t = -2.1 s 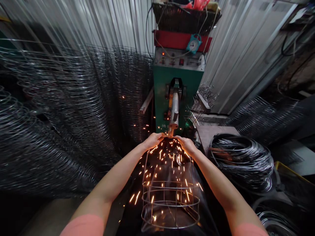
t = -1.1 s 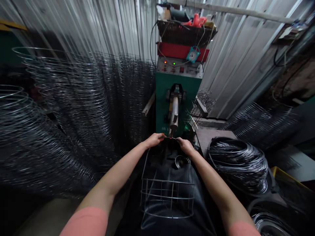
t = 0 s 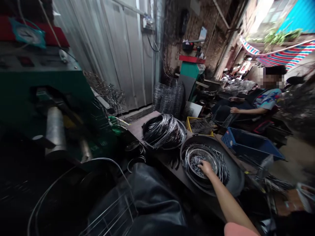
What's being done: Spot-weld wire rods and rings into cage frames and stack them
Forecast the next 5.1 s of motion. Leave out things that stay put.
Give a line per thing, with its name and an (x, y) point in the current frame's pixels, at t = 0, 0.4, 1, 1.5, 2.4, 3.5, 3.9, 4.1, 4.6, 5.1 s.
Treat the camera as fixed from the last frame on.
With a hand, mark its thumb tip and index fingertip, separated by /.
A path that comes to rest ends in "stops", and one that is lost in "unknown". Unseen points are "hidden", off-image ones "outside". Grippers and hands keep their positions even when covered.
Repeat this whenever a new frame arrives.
round wire cage frame: hidden hidden outside (65, 233) outside (62, 209) (61, 209) (57, 209) (57, 209) (67, 213)
right hand: (199, 163)/(199, 164) (198, 161)/(196, 161) (117, 174)/(122, 174) (91, 174)/(98, 177) (88, 181)/(94, 184) (81, 161)/(85, 163) (86, 187)/(87, 187) (92, 193)/(98, 199) (88, 194)/(95, 200) (83, 215)/(91, 212)

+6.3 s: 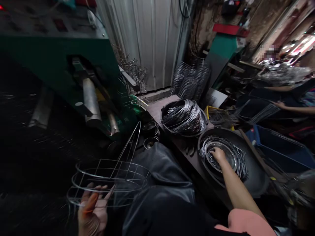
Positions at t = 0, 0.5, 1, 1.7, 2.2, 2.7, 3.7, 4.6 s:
round wire cage frame: (109, 180) (117, 174) (116, 177) (109, 184) (102, 192) (106, 184) (102, 169) (97, 170)
left hand: (95, 190)/(93, 185) (98, 183)/(98, 180) (98, 189)/(97, 184) (92, 197)/(94, 189) (120, 169)/(109, 161) (121, 153)/(117, 155) (112, 138)/(109, 140) (109, 137)/(103, 139)

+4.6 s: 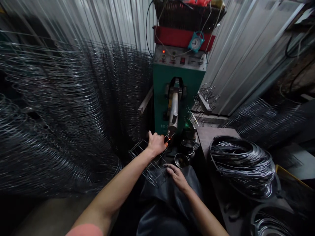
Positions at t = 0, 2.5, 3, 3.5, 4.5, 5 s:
round wire cage frame: hidden (92, 174) (128, 161) (167, 162) (169, 175) (167, 179)
thin wire ring: hidden hidden hidden hidden (247, 148) (291, 134)
left hand: (168, 142)/(163, 140) (86, 173)/(83, 169) (84, 161)/(91, 154) (148, 158)/(148, 152) (171, 171)/(166, 166) (165, 167)/(165, 163)

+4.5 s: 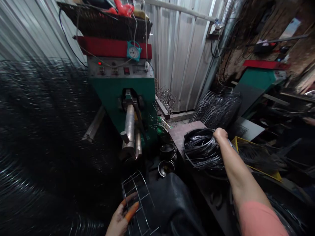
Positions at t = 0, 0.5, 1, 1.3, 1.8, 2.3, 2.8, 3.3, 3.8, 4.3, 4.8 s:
round wire cage frame: (140, 206) (137, 214) (130, 217) (107, 218) (103, 217) (116, 196) (123, 182) (125, 179) (124, 180) (123, 176) (126, 174)
thin wire ring: (209, 136) (227, 117) (149, 168) (137, 183) (126, 199) (134, 175) (139, 162) (139, 157) (148, 153) (147, 152) (141, 156)
left hand: (139, 202)/(136, 194) (131, 201)/(133, 192) (112, 186)/(124, 190) (113, 196)/(115, 201) (115, 217)/(116, 205) (117, 185)/(117, 186) (123, 171)/(123, 172) (125, 166)/(123, 167) (125, 164)/(122, 167) (122, 164)/(120, 166) (124, 164)/(122, 165)
right hand: (212, 131)/(213, 132) (239, 121)/(235, 120) (166, 166)/(163, 162) (150, 175)/(150, 174) (138, 192)/(137, 193) (145, 168)/(146, 167) (147, 157)/(147, 158) (146, 154)/(147, 154) (166, 148)/(163, 146) (168, 156)/(168, 156) (147, 157)/(146, 158)

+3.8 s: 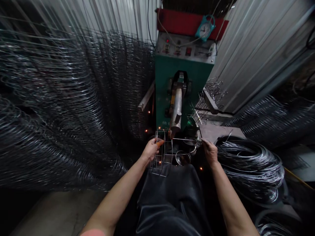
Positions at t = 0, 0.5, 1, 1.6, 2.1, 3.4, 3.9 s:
round wire cage frame: (161, 153) (161, 149) (163, 148) (162, 148) (163, 146) (159, 200) (162, 187)
thin wire ring: (184, 140) (182, 138) (178, 140) (176, 140) (176, 136) (188, 160) (183, 161)
left hand: (166, 141)/(161, 142) (164, 139)/(160, 140) (165, 140)/(162, 140) (164, 140)/(161, 140) (164, 136)/(161, 136) (142, 173)/(149, 171) (139, 178)/(151, 182)
right hand: (201, 143)/(198, 140) (200, 151)/(198, 151) (182, 143)/(181, 144) (181, 142)/(180, 143) (180, 138)/(180, 139) (185, 197)/(182, 181) (180, 200)/(173, 196)

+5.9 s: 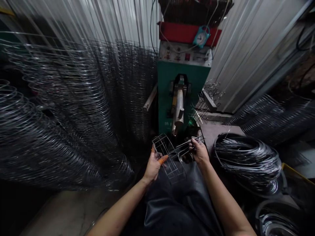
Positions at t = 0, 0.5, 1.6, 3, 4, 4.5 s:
round wire cage frame: (168, 158) (170, 150) (172, 148) (169, 144) (165, 170) (165, 178)
thin wire ring: (183, 146) (182, 137) (182, 135) (178, 134) (184, 148) (187, 153)
left hand: (168, 156)/(155, 142) (170, 144)/(158, 136) (171, 140)/(161, 134) (168, 134)/(161, 129) (160, 154)/(159, 149) (155, 160)/(156, 157)
right hand: (191, 138)/(192, 139) (188, 132)/(190, 132) (187, 129)/(188, 131) (181, 124)/(184, 127) (201, 158)/(201, 160) (217, 156)/(215, 150)

